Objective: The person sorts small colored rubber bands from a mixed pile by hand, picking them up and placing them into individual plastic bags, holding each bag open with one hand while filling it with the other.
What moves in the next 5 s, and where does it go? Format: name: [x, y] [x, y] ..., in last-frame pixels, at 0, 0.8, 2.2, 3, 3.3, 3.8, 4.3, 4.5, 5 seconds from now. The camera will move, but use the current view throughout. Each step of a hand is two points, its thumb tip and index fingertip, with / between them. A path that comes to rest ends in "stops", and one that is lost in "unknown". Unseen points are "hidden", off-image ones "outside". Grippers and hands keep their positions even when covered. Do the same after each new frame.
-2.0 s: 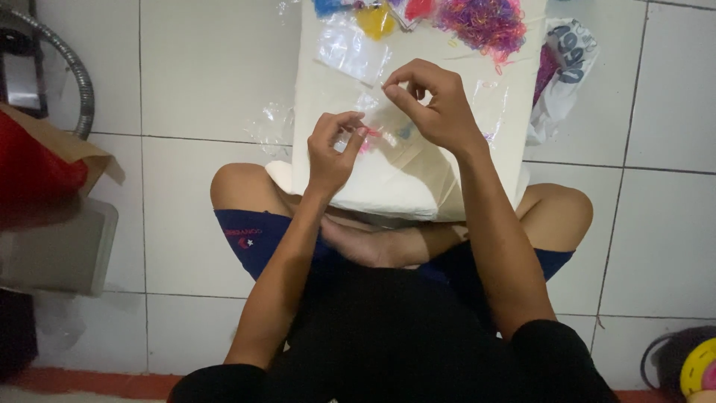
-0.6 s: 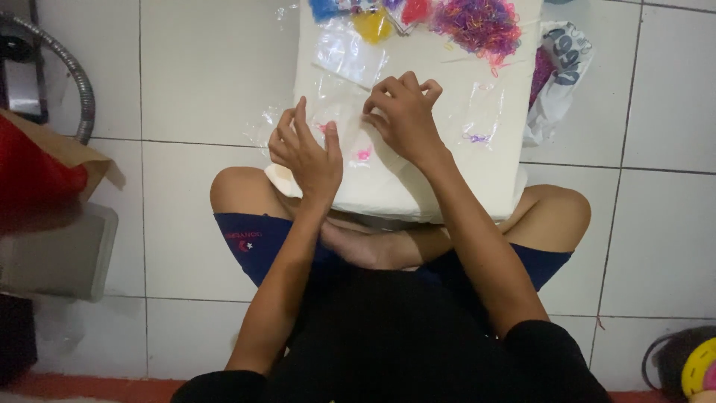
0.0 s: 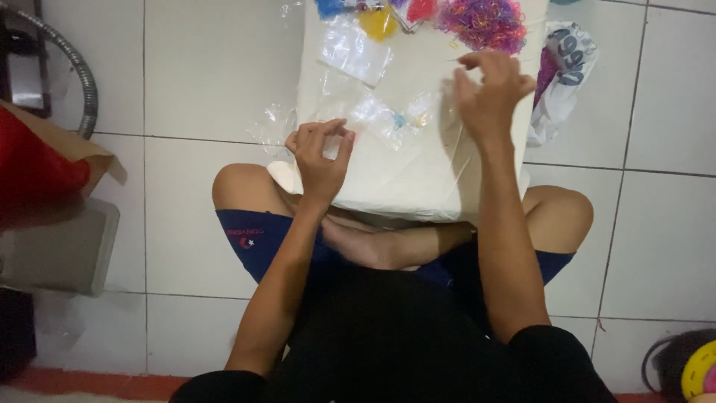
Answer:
clear plastic bag with pink bands: [341, 132] [348, 131] [346, 136] [367, 145] [367, 146] [373, 132] [360, 116] stops
clear plastic bag with blue bands: [396, 115] [396, 115] [396, 115] [396, 115] [396, 115] [396, 115] [401, 129] [402, 130] [382, 133]
left hand: [352, 135]/[345, 122] [344, 128]/[337, 125] [339, 133]/[339, 121] [367, 143]/[364, 145] [367, 143]/[364, 143] [365, 141]/[364, 137] [350, 138]/[340, 109] [356, 136]/[340, 103] [368, 145]/[365, 129]
right hand: [462, 72]/[460, 62] [413, 128]/[412, 107] [511, 69]/[513, 62] [396, 129]/[392, 127] [383, 132]/[382, 132] [396, 111]/[387, 106] [407, 108]/[408, 108] [407, 119]/[408, 113] [413, 104]/[423, 83]

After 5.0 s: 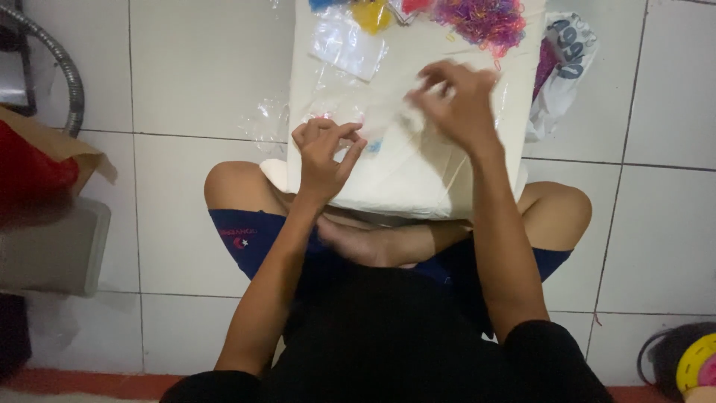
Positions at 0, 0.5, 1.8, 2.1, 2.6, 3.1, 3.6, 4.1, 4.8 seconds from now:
clear plastic bag with blue bands: [378, 130] [370, 139] [363, 146] [362, 148] [365, 148] [384, 133] [390, 118] stops
clear plastic bag with yellow bands: [448, 109] [448, 109] [448, 109] hidden hidden hidden [446, 109] [404, 161] [381, 150]
left hand: [364, 140]/[361, 125] [359, 141]/[361, 124] [362, 139]/[359, 137] [363, 142]/[360, 139] [364, 138]/[361, 139] [369, 143]/[366, 135] [371, 146]/[368, 142] [384, 170]/[378, 149] [379, 150]/[377, 136]
right hand: [411, 98]/[420, 76] [479, 42]/[478, 42] [472, 46]/[474, 45] [401, 108]/[405, 112] [384, 119]/[382, 123] [392, 113]/[389, 111] [446, 96]/[450, 83] [405, 148]/[414, 146] [452, 31]/[453, 26]

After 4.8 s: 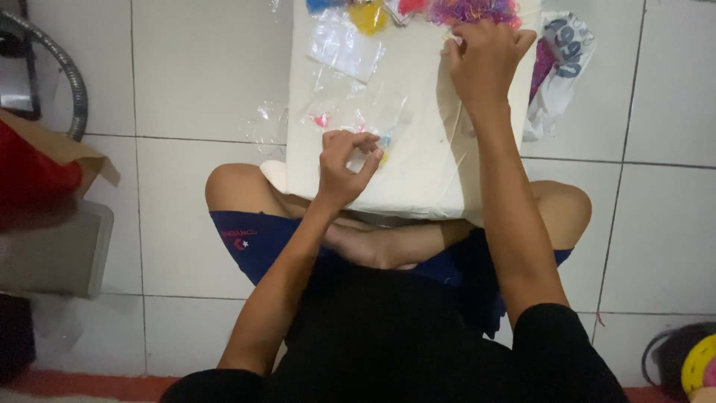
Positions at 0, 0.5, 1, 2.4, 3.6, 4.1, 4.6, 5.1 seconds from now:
clear plastic bag with yellow bands: [380, 152] [367, 154] [371, 152] [412, 137] [432, 115] stops
clear plastic bag with purple bands: [477, 112] [477, 112] [477, 112] hidden [439, 152] [403, 163] [386, 167] [375, 166]
left hand: [379, 153]/[377, 139] [369, 145]/[370, 133] [379, 146]/[370, 135] [399, 160]/[400, 154] [408, 198]/[407, 164] [396, 169]/[391, 161] [385, 159]/[383, 157] [382, 155]/[377, 153]
right hand: [449, 35]/[451, 31] [453, 32]/[452, 30] [413, 114]/[413, 112] [428, 99]/[433, 108] [447, 138]/[453, 127] [406, 143]/[408, 134] [462, 47]/[462, 46] [462, 48]/[466, 45]

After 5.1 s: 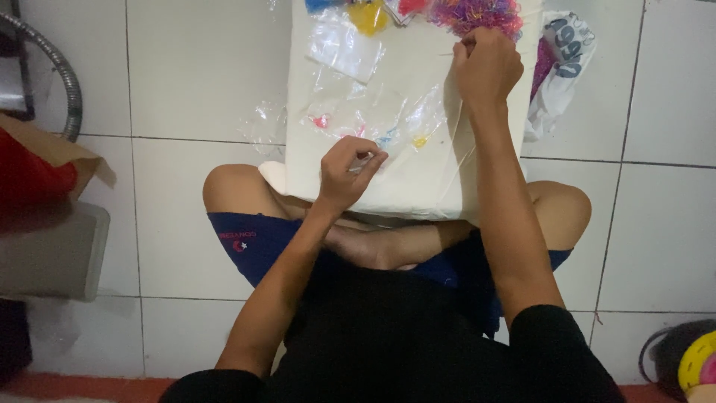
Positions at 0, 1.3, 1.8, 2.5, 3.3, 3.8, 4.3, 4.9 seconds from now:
clear plastic bag with red bands: [326, 97] [326, 97] [326, 97] [326, 97] [335, 108] [336, 115] [331, 122] [329, 128]
clear plastic bag with purple bands: [376, 167] [381, 163] [446, 145] [480, 128] stops
left hand: [382, 155]/[377, 153] [386, 151]/[382, 152] [394, 156]/[384, 148] [313, 110]/[294, 95] [324, 118]/[318, 111] [331, 118]/[319, 104] [326, 116]/[324, 118] [330, 119]/[328, 116]
right hand: [463, 46]/[467, 43] [403, 138]/[399, 140] [471, 123]/[460, 118] [363, 142]/[358, 119] [351, 103]/[356, 64] [368, 97]/[365, 75] [487, 78]/[487, 80] [353, 92]/[355, 95]

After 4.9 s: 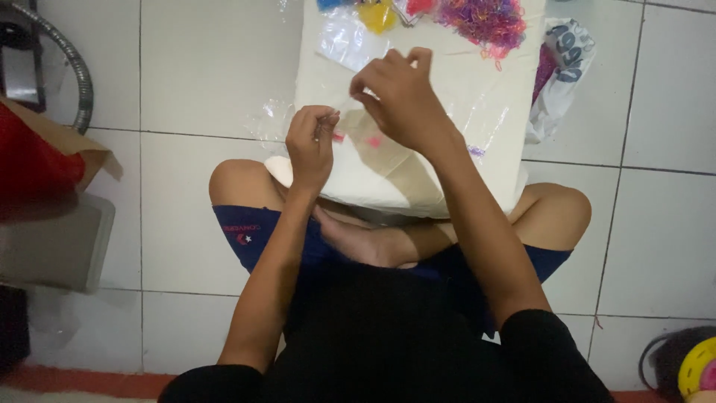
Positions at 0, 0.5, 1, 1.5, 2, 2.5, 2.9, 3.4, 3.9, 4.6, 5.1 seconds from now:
clear plastic bag with red bands: [335, 124] [333, 127] [334, 116] [338, 100] stops
clear plastic bag with pink bands: [376, 125] [376, 125] [376, 125] [375, 125] [365, 124] [367, 125] [362, 123] [363, 126] [365, 124] [370, 129] [370, 130]
left hand: [335, 118]/[333, 114] [338, 119]/[335, 116] [345, 124]/[338, 107] [334, 121]/[320, 90] [369, 138]/[362, 127] [368, 126]/[363, 113] [356, 133]/[346, 102] [357, 126]/[353, 120] [359, 127]/[355, 126] [366, 131]/[365, 131] [366, 133]/[366, 131]
right hand: [359, 92]/[360, 94] [343, 103]/[344, 105] [346, 87]/[344, 91] [380, 114]/[385, 95] [375, 115]/[390, 111] [464, 65]/[465, 44] [495, 57]/[498, 55] [499, 63]/[501, 58] [460, 77]/[464, 70] [413, 86]/[418, 88] [385, 113]/[383, 116]

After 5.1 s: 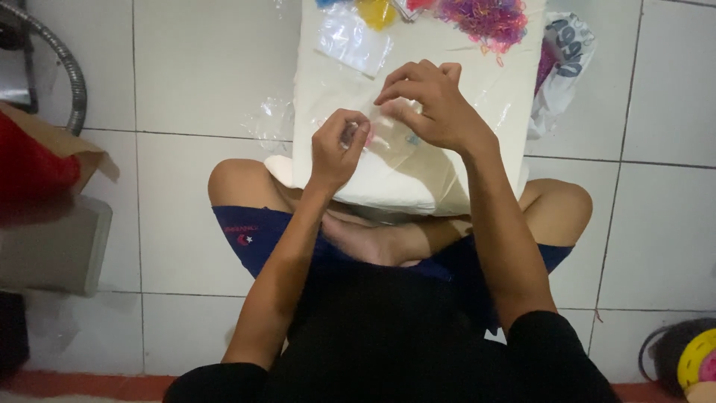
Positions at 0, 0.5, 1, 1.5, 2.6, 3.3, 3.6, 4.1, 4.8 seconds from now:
clear plastic bag with pink bands: [370, 125] [369, 116] [368, 103] stops
clear plastic bag with blue bands: [411, 128] [411, 128] [414, 122] [394, 113] [373, 127] [373, 130] [374, 133] [371, 141] [367, 144]
left hand: [365, 128]/[365, 126] [359, 121]/[360, 116] [366, 126]/[362, 103] [389, 142]/[378, 108] [368, 131]/[362, 110] [373, 134]/[367, 113] [376, 136]/[374, 118] [374, 132]/[374, 128] [375, 130]/[379, 114]
right hand: [385, 108]/[382, 111] [432, 85]/[436, 67] [404, 101]/[411, 97] [401, 100]/[408, 99] [462, 21]/[456, 16] [424, 59]/[424, 55] [393, 98]/[392, 97] [393, 119]/[392, 108] [394, 130]/[387, 131]

